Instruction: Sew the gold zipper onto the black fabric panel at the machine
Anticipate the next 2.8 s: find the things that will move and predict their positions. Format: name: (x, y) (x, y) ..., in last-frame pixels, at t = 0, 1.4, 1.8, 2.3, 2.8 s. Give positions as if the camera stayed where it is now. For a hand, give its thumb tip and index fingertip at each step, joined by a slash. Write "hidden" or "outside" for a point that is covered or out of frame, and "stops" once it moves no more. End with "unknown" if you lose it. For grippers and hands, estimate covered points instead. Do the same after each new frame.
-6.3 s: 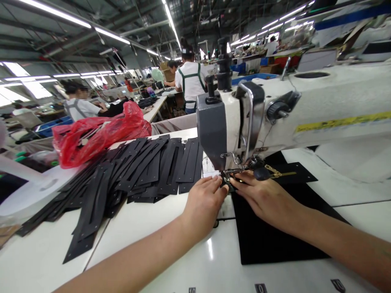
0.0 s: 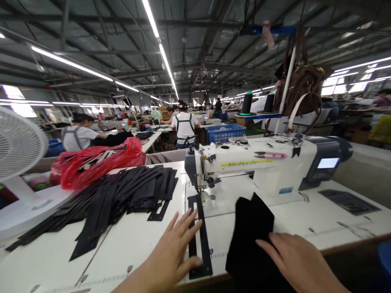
black fabric panel with gold zipper: (252, 240) (254, 249) (246, 242) (250, 223) (243, 237)
black slotted zipper trim strip: (198, 236) (185, 234) (186, 238) stops
left hand: (197, 256)/(201, 221) (211, 263)/(211, 227) (217, 226)/(220, 230) (222, 217)/(228, 214) (221, 258)/(219, 217)
right hand: (262, 240)/(273, 248) (248, 210)/(257, 210) (240, 208)/(238, 207) (266, 206)/(265, 206) (227, 197)/(227, 198)

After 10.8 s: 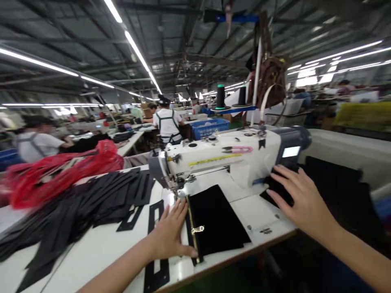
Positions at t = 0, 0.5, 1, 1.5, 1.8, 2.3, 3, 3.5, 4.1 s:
black fabric panel with gold zipper: (215, 220) (208, 219) (205, 211) (201, 214) (196, 214) (203, 214) (205, 218) (200, 212) (193, 199)
black slotted zipper trim strip: (156, 244) (156, 244) (162, 241) (162, 231) (178, 227) (174, 223) (179, 225) (179, 222) (176, 211)
left hand: (193, 253)/(188, 203) (181, 267)/(183, 200) (151, 260)/(161, 242) (153, 221)/(162, 211) (173, 216)/(179, 212) (173, 219)/(179, 210) (174, 218)/(180, 212) (175, 215)/(181, 210) (176, 204)/(178, 201)
right hand: (272, 191)/(272, 178) (187, 245)/(187, 206) (192, 239)/(185, 203) (184, 247)/(178, 208) (180, 246)/(174, 205) (183, 243)/(172, 209) (187, 236)/(178, 212) (190, 225)/(174, 204) (186, 212)/(169, 196)

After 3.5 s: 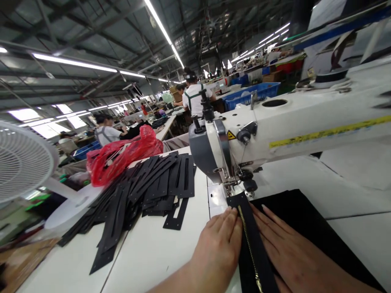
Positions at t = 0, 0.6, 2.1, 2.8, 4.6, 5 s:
black fabric panel with gold zipper: (296, 240) (271, 209) (273, 210) (277, 214) (275, 202) (273, 194)
black slotted zipper trim strip: (250, 246) (240, 223) (240, 222) (243, 225) (242, 210) (238, 199)
left hand: (240, 231)/(246, 219) (235, 210)/(236, 202) (235, 207)/(237, 205) (234, 209)/(238, 205) (233, 206)/(237, 203) (230, 206)/(236, 203)
right hand: (274, 258)/(240, 218) (258, 228)/(228, 201) (259, 231)/(230, 199) (261, 230)/(231, 197) unknown

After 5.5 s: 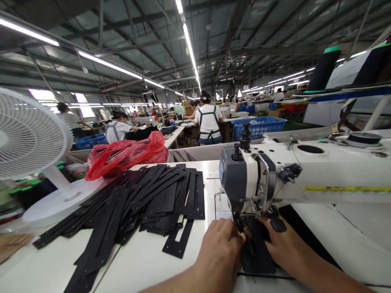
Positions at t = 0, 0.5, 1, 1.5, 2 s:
black fabric panel with gold zipper: (290, 238) (289, 241) (291, 239) (284, 227) (279, 219)
black slotted zipper trim strip: (252, 234) (252, 237) (248, 234) (248, 226) (246, 222)
left hand: (242, 244)/(246, 242) (241, 248)/(249, 244) (249, 263)/(252, 258) (244, 243)/(245, 245) (240, 236)/(242, 238)

